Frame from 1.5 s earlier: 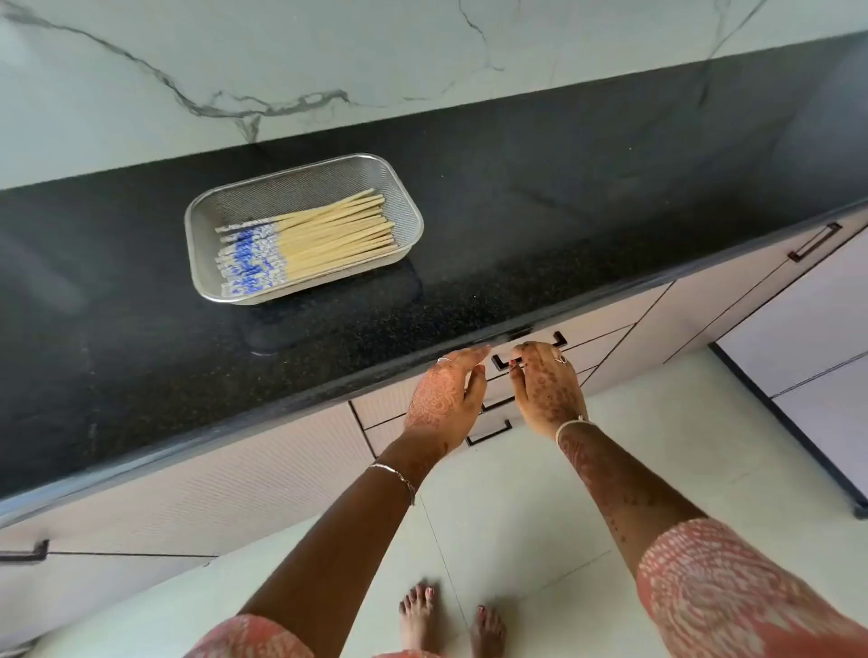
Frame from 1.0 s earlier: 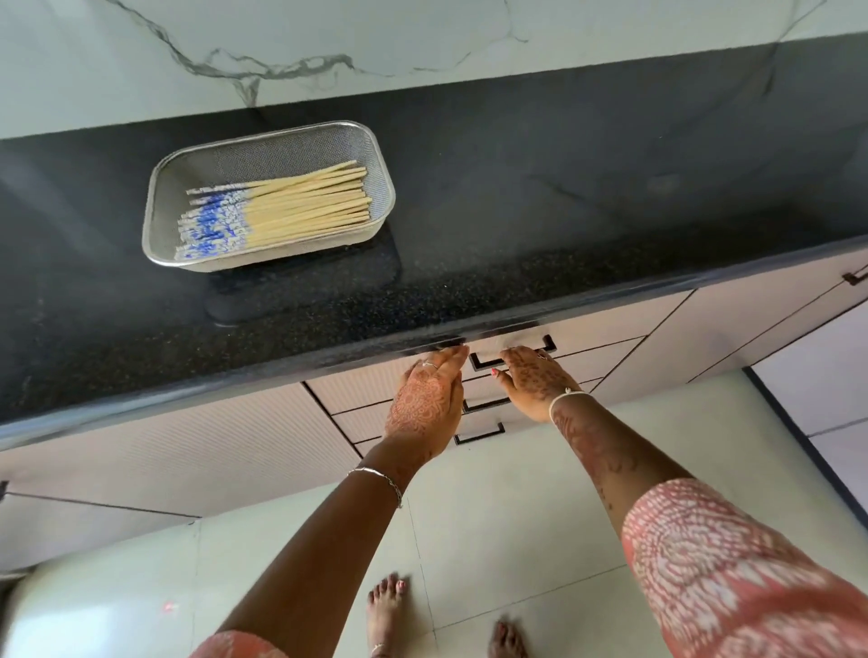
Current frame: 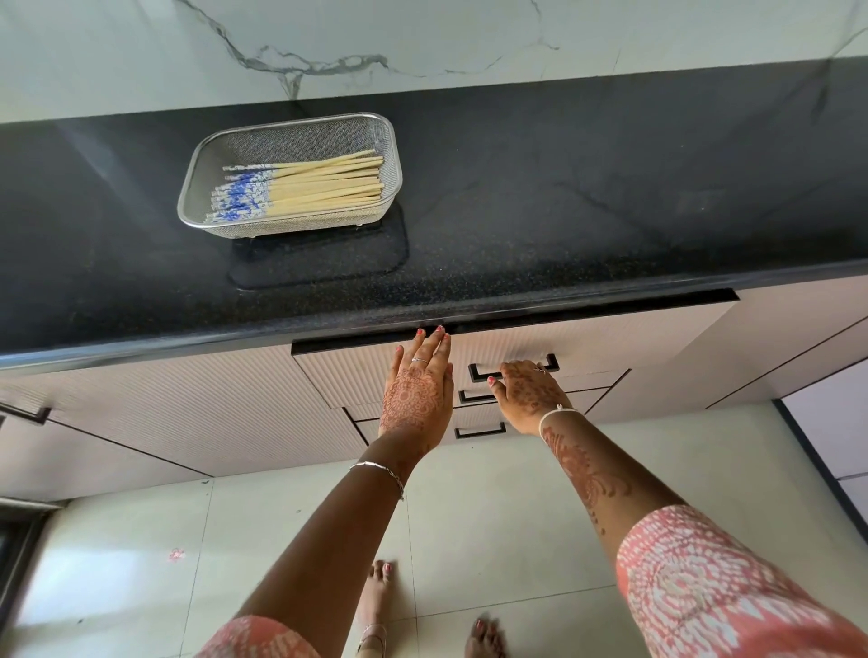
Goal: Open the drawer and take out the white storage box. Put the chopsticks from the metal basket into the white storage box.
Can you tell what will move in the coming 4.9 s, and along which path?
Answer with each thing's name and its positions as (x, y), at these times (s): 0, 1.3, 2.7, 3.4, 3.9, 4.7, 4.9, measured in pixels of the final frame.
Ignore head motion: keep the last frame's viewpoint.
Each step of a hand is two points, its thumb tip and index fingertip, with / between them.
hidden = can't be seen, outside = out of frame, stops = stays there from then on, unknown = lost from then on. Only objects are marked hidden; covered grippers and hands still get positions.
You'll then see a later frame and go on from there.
wide kitchen drawer with black handle: (513, 350) (536, 407) (546, 428) stops
left hand: (444, 362)/(443, 329) (457, 448)/(452, 496) (392, 472)/(400, 472) (329, 408)/(330, 391) (233, 220)/(233, 201) (266, 222)/(274, 187) (264, 218)/(273, 190)
right hand: (492, 379)/(503, 379) (497, 467)/(519, 495) (454, 497)/(452, 477) (410, 412)/(419, 374) (321, 214)/(360, 167) (315, 219)/(315, 179) (317, 216)/(315, 181)

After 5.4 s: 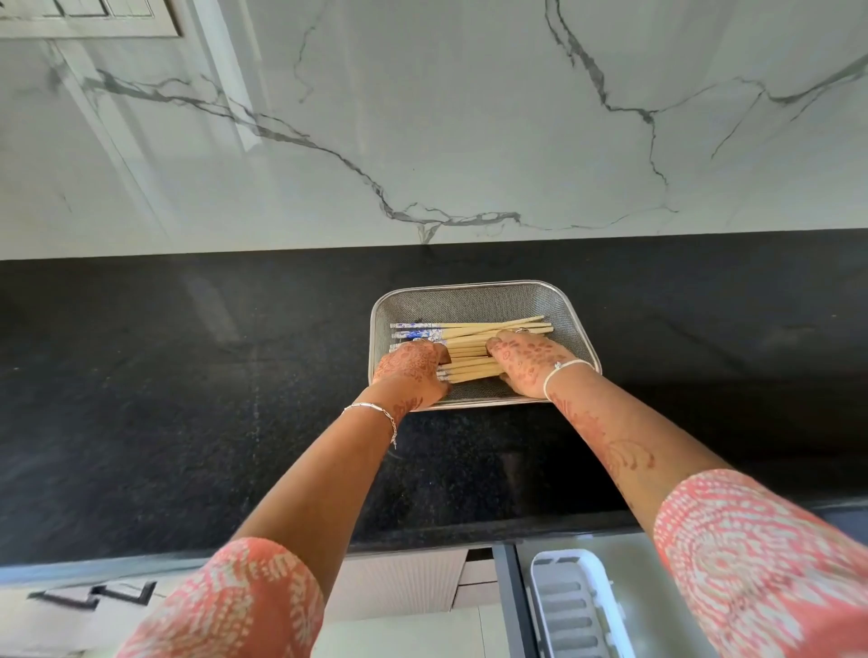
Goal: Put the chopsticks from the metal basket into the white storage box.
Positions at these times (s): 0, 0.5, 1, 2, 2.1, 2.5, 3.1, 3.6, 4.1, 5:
bundle of blue-patterned wooden chopsticks: (468, 364) (468, 366) (470, 348) (615, 600) (614, 629) (579, 656) outside outside outside (550, 655)
left hand: (447, 378)/(447, 352) (448, 385)/(444, 364) (453, 357)/(446, 336) (663, 623)/(644, 596) outside/(643, 623) outside/(598, 648) outside outside/(588, 647) outside outside/(540, 638)
right hand: (507, 369)/(491, 349) (500, 379)/(492, 355) (512, 348)/(506, 343) outside outside outside outside outside outside outside

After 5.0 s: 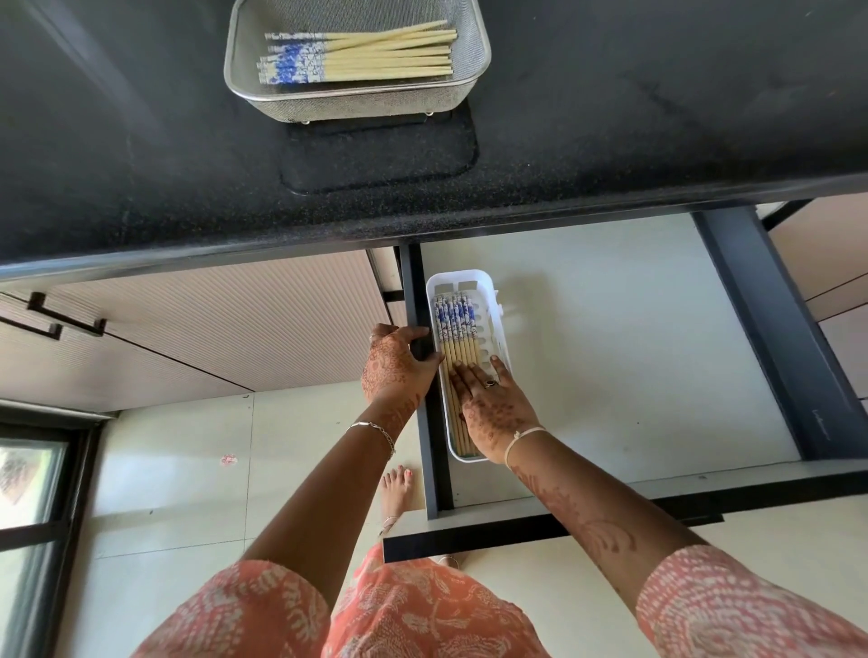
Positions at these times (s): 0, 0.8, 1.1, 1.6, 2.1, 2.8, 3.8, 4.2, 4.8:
bundle of blue-patterned wooden chopsticks: (461, 369) (464, 368) (465, 368) (465, 368) (468, 367) (479, 349) stops
left hand: (444, 351)/(425, 328) (444, 352)/(426, 331) (445, 353)/(427, 332) (444, 351)/(426, 330) (445, 351)/(427, 331) (452, 340)/(446, 311) (314, 70)/(325, 51) (334, 72)/(330, 64) (352, 76)/(343, 80)
right hand: (466, 408)/(454, 358) (474, 409)/(449, 366) (480, 407)/(459, 362) (479, 408)/(456, 366) (487, 408)/(457, 371) (479, 378)/(471, 328) (383, 59)/(385, 21) (392, 66)/(370, 30) (394, 46)/(368, 24)

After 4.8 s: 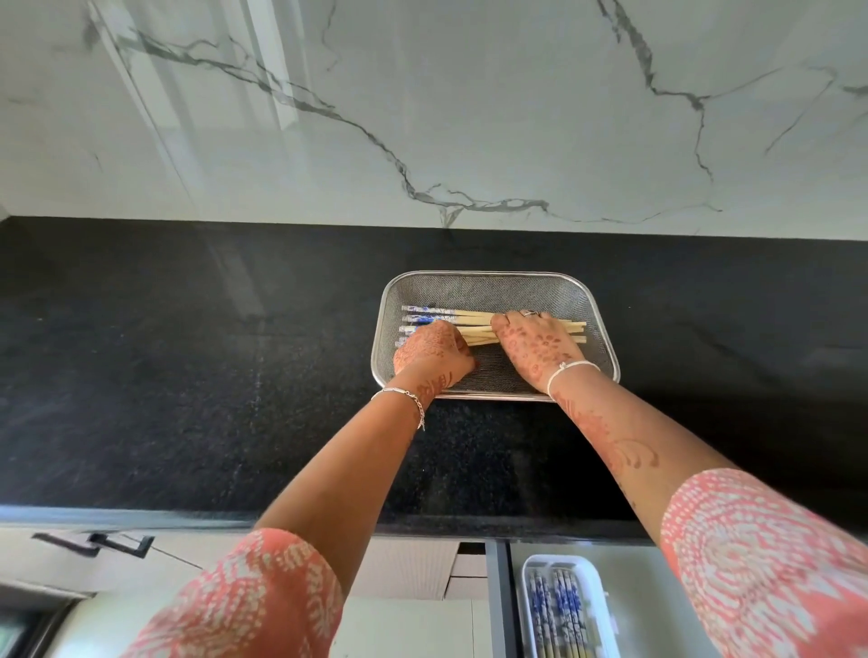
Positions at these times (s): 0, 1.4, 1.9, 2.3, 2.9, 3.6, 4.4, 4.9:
bundle of blue-patterned wooden chopsticks: (481, 331) outside outside outside outside outside outside outside
left hand: (479, 357)/(468, 356) outside outside/(570, 657) (575, 645)/(562, 637) outside/(554, 633) outside outside (548, 634)/(556, 576)
right hand: (519, 336)/(497, 315) outside outside outside outside outside outside outside

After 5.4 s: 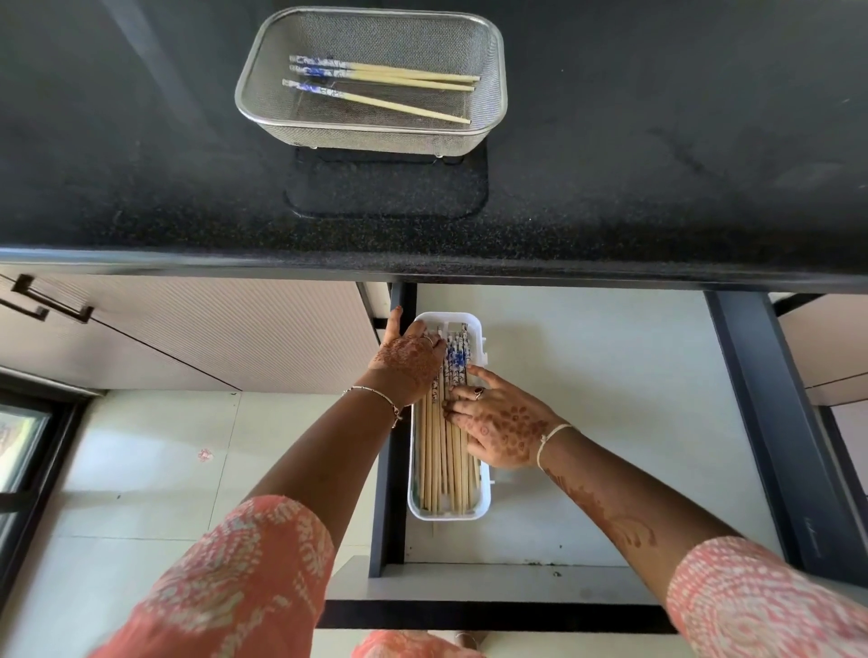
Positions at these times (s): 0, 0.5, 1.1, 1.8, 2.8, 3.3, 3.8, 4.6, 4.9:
bundle of blue-patterned wooden chopsticks: (443, 418) (445, 417) (444, 414) (444, 412) (447, 391) stops
left hand: (431, 367)/(446, 338) (431, 371)/(445, 324) (428, 366)/(452, 336) (432, 386)/(437, 379) (447, 466)/(448, 439) (439, 536)/(447, 440) (444, 520)/(453, 440) (444, 503)/(448, 430) (441, 502)/(447, 429)
right hand: (466, 439)/(456, 411) (470, 443)/(463, 411) (469, 462)/(455, 432) (476, 459)/(479, 432) (468, 528)/(461, 481) (458, 536)/(463, 477) (457, 521)/(463, 477) stops

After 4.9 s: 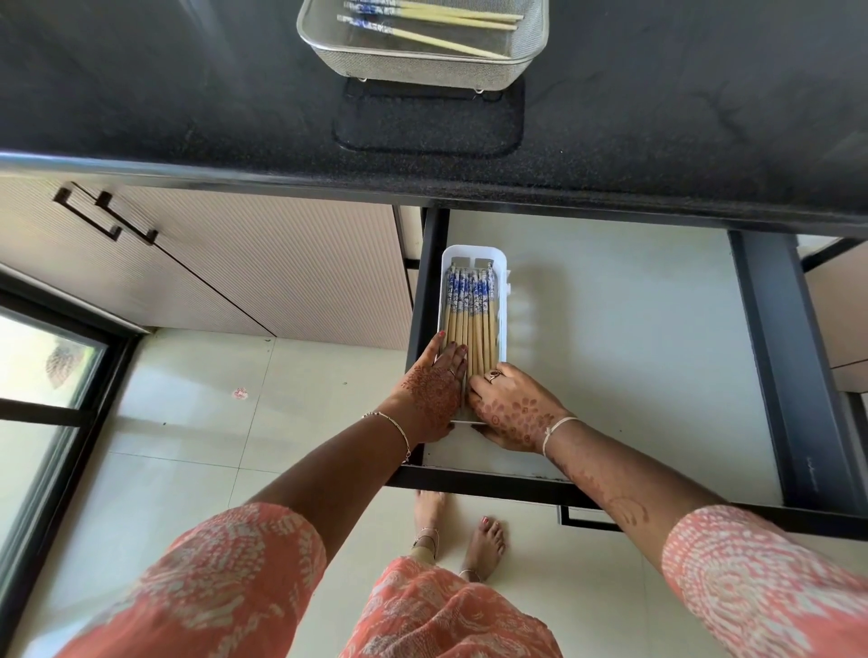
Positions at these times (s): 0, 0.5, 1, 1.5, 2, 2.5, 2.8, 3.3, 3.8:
small bunch of blue-patterned wooden chopsticks: (429, 22) (429, 22) (429, 22) (429, 22) (426, 23) outside outside (504, 170) (483, 326)
left hand: (458, 415)/(468, 352) (478, 413)/(468, 336) (467, 259)/(452, 193) outside outside/(399, 22) outside outside (505, 171)/(516, 168) (478, 315)/(486, 318)
right hand: (476, 426)/(483, 395) (474, 426)/(490, 378) (505, 280)/(504, 235) (461, 16)/outside (437, 36)/outside outside outside (506, 199)/(488, 201) (479, 346)/(468, 345)

